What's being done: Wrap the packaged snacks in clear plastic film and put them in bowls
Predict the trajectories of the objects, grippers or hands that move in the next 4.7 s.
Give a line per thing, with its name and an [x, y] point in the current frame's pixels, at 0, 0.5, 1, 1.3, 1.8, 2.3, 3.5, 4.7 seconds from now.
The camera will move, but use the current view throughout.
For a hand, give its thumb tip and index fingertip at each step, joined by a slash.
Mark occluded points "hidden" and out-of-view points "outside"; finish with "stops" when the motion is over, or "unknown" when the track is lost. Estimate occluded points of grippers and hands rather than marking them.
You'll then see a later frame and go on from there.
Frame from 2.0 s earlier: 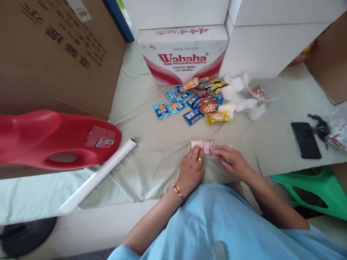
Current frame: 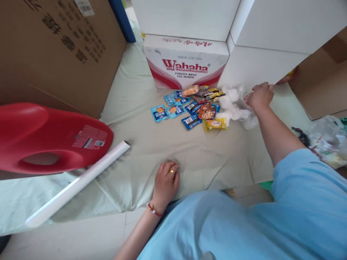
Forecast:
clear plastic film sheet: [249, 121] [239, 110] [252, 133] [205, 151] [205, 148] [201, 157] stops
left hand: [175, 170]/[180, 168] [175, 170]/[180, 168] [179, 169]/[182, 168] [205, 163]/[201, 161] [189, 160]/[188, 164] [198, 166]/[193, 166] [188, 154]/[183, 155] [177, 154]/[169, 157]
right hand: [248, 88]/[251, 94] [235, 114]/[232, 109] [253, 137]/[254, 139] [210, 162]/[210, 160] [219, 153]/[219, 150] [213, 152]/[213, 142] [215, 169]/[209, 174] [221, 135]/[223, 133]

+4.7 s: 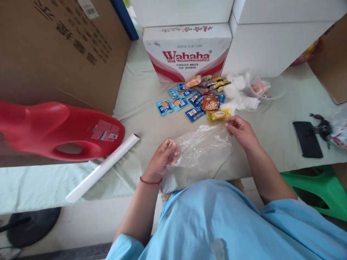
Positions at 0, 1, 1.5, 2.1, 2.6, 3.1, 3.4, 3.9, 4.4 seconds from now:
clear plastic film sheet: [202, 147] [215, 160] [215, 153] [190, 151] [194, 149] stops
left hand: [179, 144]/[173, 148] [194, 153]/[196, 144] [197, 133]/[194, 135] [164, 140]/[148, 136] [171, 132]/[151, 116] [172, 138]/[161, 129] [174, 151]/[173, 142] [172, 155]/[167, 158] [179, 161]/[169, 153]
right hand: [224, 124]/[227, 122] [234, 151]/[234, 143] [234, 154]/[234, 146] [215, 146]/[210, 138] [221, 155]/[217, 147] [220, 149]/[219, 141] [221, 151]/[220, 143] [229, 146]/[228, 138] [196, 160]/[189, 149]

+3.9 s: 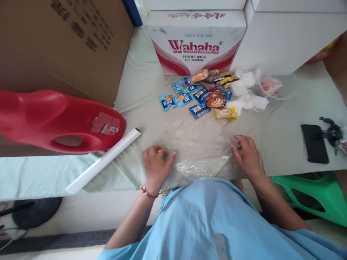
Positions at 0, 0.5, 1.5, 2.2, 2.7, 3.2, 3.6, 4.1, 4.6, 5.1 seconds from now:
clear plastic film sheet: [200, 148] [198, 150] [201, 149] [191, 154] [191, 154] [191, 154] [186, 154] [188, 147] [188, 142] [192, 142]
yellow packaged snack: [224, 113] [224, 113] [224, 113] [237, 104] [192, 142] [191, 145] stops
left hand: [173, 151]/[168, 154] [181, 158]/[171, 149] [184, 149]/[183, 136] [184, 149]/[182, 136] [182, 149]/[183, 136] [175, 144]/[176, 132] [161, 176]/[172, 167] [162, 145]/[164, 146] [168, 155]/[175, 150] [190, 150]/[195, 144]
right hand: [233, 145]/[233, 137] [197, 158]/[191, 146] [237, 146]/[233, 137] [247, 108]/[240, 102] [195, 145]/[193, 134] [196, 149]/[187, 140] [208, 168]/[201, 157] [218, 150]/[216, 151] [209, 150]/[201, 149] [192, 120]/[191, 115]

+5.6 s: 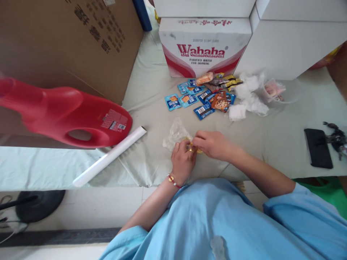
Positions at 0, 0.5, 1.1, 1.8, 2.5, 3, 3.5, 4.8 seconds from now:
clear plastic film sheet: [187, 139] [193, 147] [201, 143] [196, 142] [192, 135] [206, 138] [280, 86] [288, 87]
yellow packaged snack: [196, 147] [194, 147] [196, 143] [193, 141] [193, 136] [205, 138] [280, 85] [288, 87]
clear plastic film sheet: [237, 112] [237, 112] [237, 112] [237, 112] [237, 112] [237, 112] [237, 112] [227, 128]
left hand: [194, 148]/[195, 147] [164, 139]/[162, 134] [198, 152]/[202, 143] [197, 161]/[203, 146] [180, 155]/[181, 150] [195, 150]/[192, 146] [179, 159]/[180, 157] [191, 156]/[192, 156]
right hand: [196, 144]/[195, 144] [196, 155]/[189, 154] [205, 161]/[194, 158] [204, 139]/[206, 142] [195, 139]/[191, 133] [211, 141]/[204, 136] [291, 79]/[291, 81] [234, 127]/[232, 128]

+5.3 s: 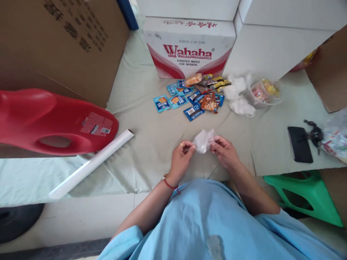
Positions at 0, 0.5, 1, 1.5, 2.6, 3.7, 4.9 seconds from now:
clear plastic film sheet: [204, 141] [208, 140] [207, 142] [201, 144] [182, 144] [197, 141] [209, 159]
left hand: [197, 145]/[194, 148] [193, 149]/[189, 147] [190, 138]/[188, 143] [184, 139]/[180, 142] [153, 133]/[157, 139] [183, 139]/[187, 128] [196, 152]/[184, 163]
right hand: [211, 143]/[212, 143] [218, 141]/[218, 140] [221, 136]/[222, 137] [205, 149]/[206, 144] [236, 114]/[231, 113] [211, 146]/[211, 146] [211, 147]/[209, 139]

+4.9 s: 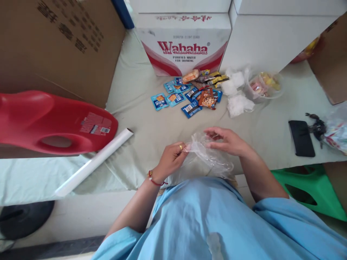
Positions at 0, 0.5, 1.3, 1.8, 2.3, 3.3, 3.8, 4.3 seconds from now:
clear plastic film sheet: [205, 155] [200, 148] [196, 147] [198, 147] [202, 140] [191, 145] [190, 147] [188, 146]
left hand: [192, 148]/[181, 160] [177, 141]/[180, 153] [165, 150]/[163, 152] [172, 145]/[172, 155] [182, 128]/[176, 124] [177, 138]/[176, 132] [183, 147]/[182, 133] [175, 146]/[174, 132]
right hand: [208, 143]/[206, 135] [223, 134]/[225, 138] [215, 115]/[212, 112] [195, 160]/[188, 156] [200, 162]/[189, 156] [180, 167]/[172, 164] [205, 167]/[197, 166] [210, 143]/[203, 137]

